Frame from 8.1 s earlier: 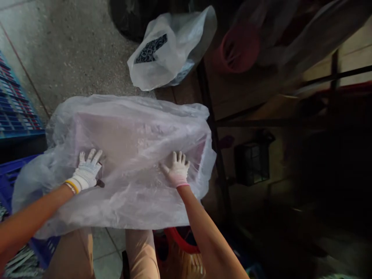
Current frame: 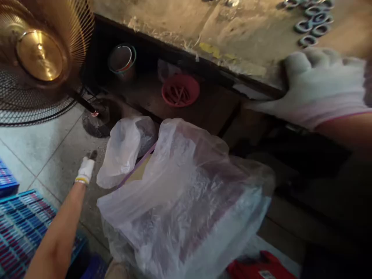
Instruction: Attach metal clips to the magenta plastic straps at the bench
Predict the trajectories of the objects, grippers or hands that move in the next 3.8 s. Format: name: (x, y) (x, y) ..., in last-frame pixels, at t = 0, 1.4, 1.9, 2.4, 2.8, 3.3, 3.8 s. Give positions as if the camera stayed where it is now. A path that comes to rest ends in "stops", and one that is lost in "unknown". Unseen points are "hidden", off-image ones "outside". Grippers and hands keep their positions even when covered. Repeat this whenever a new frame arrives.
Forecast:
large translucent plastic liner bag: (186, 201) (186, 201) (186, 201) (186, 201) (181, 205) (175, 201) (164, 190)
small plastic bag of metal rings: (127, 149) hidden hidden (124, 164) stops

